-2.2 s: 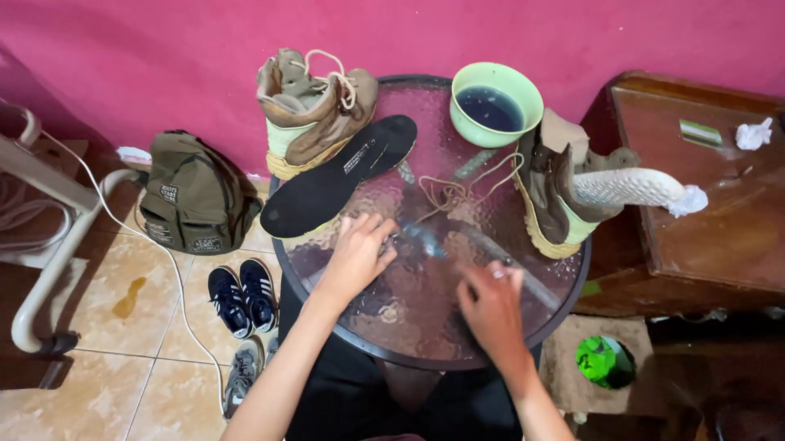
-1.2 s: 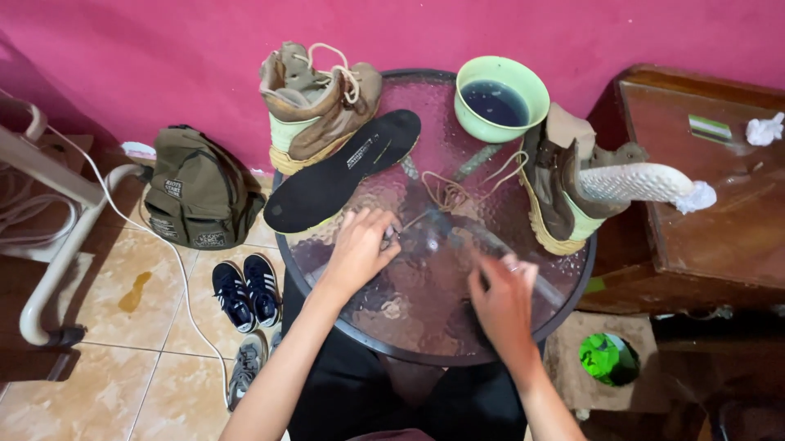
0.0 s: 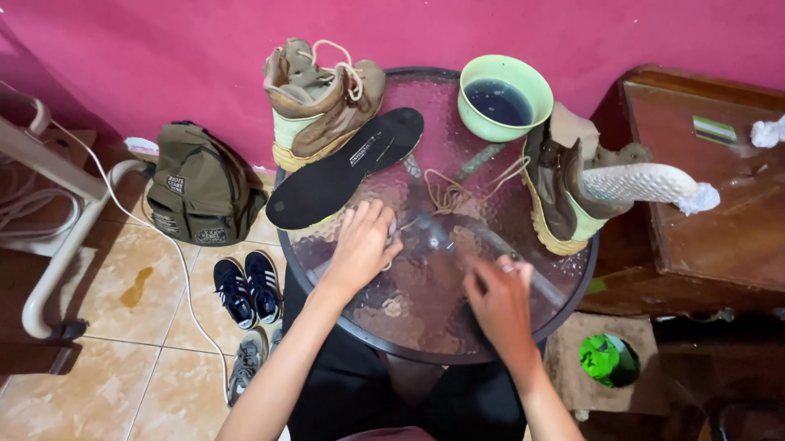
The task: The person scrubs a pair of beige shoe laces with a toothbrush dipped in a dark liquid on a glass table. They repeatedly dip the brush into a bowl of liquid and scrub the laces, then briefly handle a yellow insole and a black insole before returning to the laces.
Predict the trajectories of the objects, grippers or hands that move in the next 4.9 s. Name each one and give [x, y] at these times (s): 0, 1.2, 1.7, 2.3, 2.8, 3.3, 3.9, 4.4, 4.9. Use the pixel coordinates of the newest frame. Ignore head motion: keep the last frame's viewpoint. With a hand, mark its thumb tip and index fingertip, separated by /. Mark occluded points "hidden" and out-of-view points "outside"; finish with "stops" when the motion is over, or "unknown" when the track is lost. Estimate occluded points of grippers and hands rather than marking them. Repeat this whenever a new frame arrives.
blue toothbrush: [453, 249] [438, 248] [454, 242] [481, 221] [503, 104] [474, 182] [472, 233] stops
left hand: [398, 243]/[388, 231] [399, 240]/[388, 233] [398, 249]/[389, 228] [400, 246]/[405, 231] [396, 236]/[395, 214] [395, 237]/[399, 221] [402, 243]/[397, 226] stops
right hand: [468, 273]/[463, 262] [463, 279]/[454, 265] [471, 268]/[464, 256] [496, 244]/[489, 228] [515, 106]/[525, 104] [492, 211]/[486, 192] [485, 256]/[480, 244] [493, 256]/[489, 244] [490, 259]/[487, 247]

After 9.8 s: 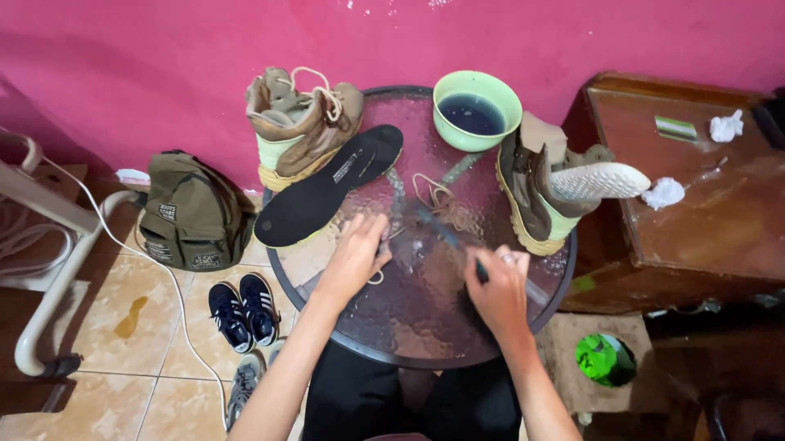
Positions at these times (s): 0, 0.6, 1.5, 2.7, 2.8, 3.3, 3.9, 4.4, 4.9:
blue toothbrush: [453, 240] [430, 256] [455, 240] [453, 240] [451, 242] [490, 132] [475, 111] [479, 148] [446, 238]
right hand: [469, 259]/[466, 252] [450, 273]/[444, 265] [469, 260]/[463, 249] [471, 261]/[467, 251] [467, 265]/[466, 260] [500, 150]/[503, 142] [487, 119]/[483, 111] [492, 172]/[487, 153] [461, 261]/[456, 248]

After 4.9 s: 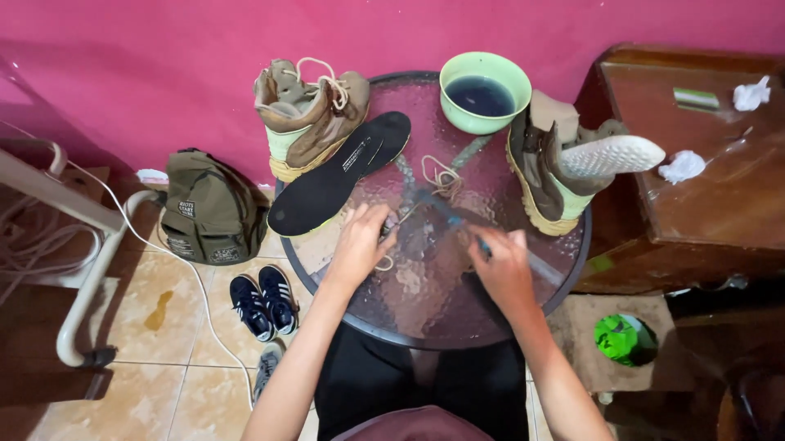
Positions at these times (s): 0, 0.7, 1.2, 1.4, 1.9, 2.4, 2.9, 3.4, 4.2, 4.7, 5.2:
blue toothbrush: [456, 222] [446, 232] [438, 237] [451, 227] [467, 220] [479, 215] [440, 234] [460, 221] [463, 224] [470, 219] [447, 233]
left hand: [396, 231]/[392, 224] [397, 241]/[400, 228] [405, 236]/[393, 231] [404, 234]/[393, 232] [397, 243]/[385, 238] [395, 241]/[382, 236] [394, 239]/[394, 222] [399, 235]/[390, 229] [396, 240]/[385, 236] [395, 244]/[395, 229] [398, 243]/[393, 226]
right hand: [472, 244]/[467, 231] [465, 250]/[463, 240] [458, 256]/[453, 246] [469, 249]/[469, 243] [484, 243]/[480, 232] [492, 235]/[490, 226] [455, 254]/[451, 244] [476, 244]/[471, 230] [475, 243]/[473, 233] [484, 245]/[478, 231] [467, 255]/[470, 246]

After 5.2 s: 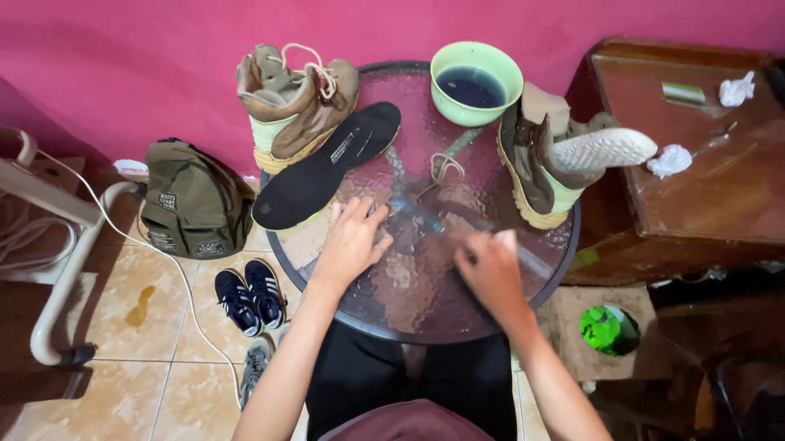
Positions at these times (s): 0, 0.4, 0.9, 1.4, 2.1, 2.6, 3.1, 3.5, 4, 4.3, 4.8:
blue toothbrush: [438, 227] [467, 209] [470, 206] [446, 216] [442, 222] [462, 211] [462, 209] [437, 226] [424, 231] [425, 229] [480, 180]
right hand: [458, 249]/[461, 239] [481, 231]/[478, 219] [483, 228]/[478, 216] [464, 242]/[466, 235] [462, 244]/[464, 239] [475, 230]/[471, 217] [478, 230]/[473, 221] [462, 247]/[462, 238] [446, 255]/[441, 244] [445, 251]/[444, 241] [491, 201]/[491, 189]

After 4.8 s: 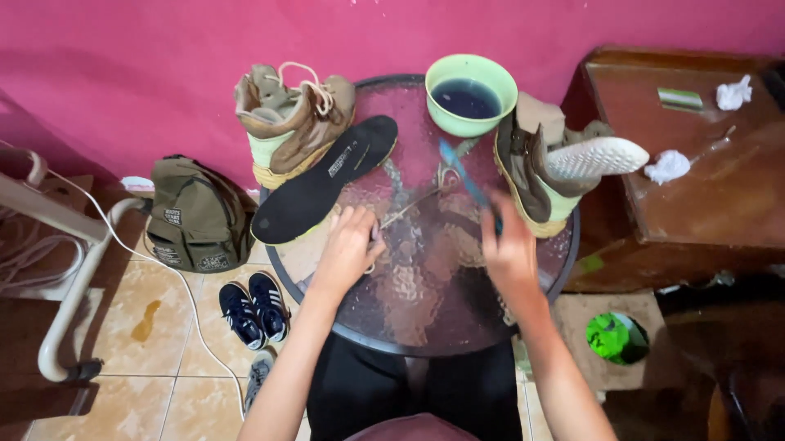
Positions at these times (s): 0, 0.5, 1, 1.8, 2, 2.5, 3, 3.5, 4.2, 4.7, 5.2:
blue toothbrush: [473, 189] [474, 101] [473, 115] [461, 215] [437, 226] [435, 233] [430, 238] [431, 239] [453, 224] [446, 230] [434, 232]
beige shoelace: [423, 197] [427, 191] [426, 192] [420, 199] [428, 193] [429, 192] [422, 194] [423, 199] [409, 204] [406, 204] [405, 209]
right hand: [485, 210]/[485, 197] [469, 99]/[475, 100] [485, 130]/[475, 121] [469, 236]/[472, 228] [453, 249]/[458, 242] [454, 252]/[460, 242] [444, 256]/[447, 247] [449, 256]/[450, 250] [468, 246]/[471, 234] [464, 250]/[466, 239] [459, 252]/[459, 245]

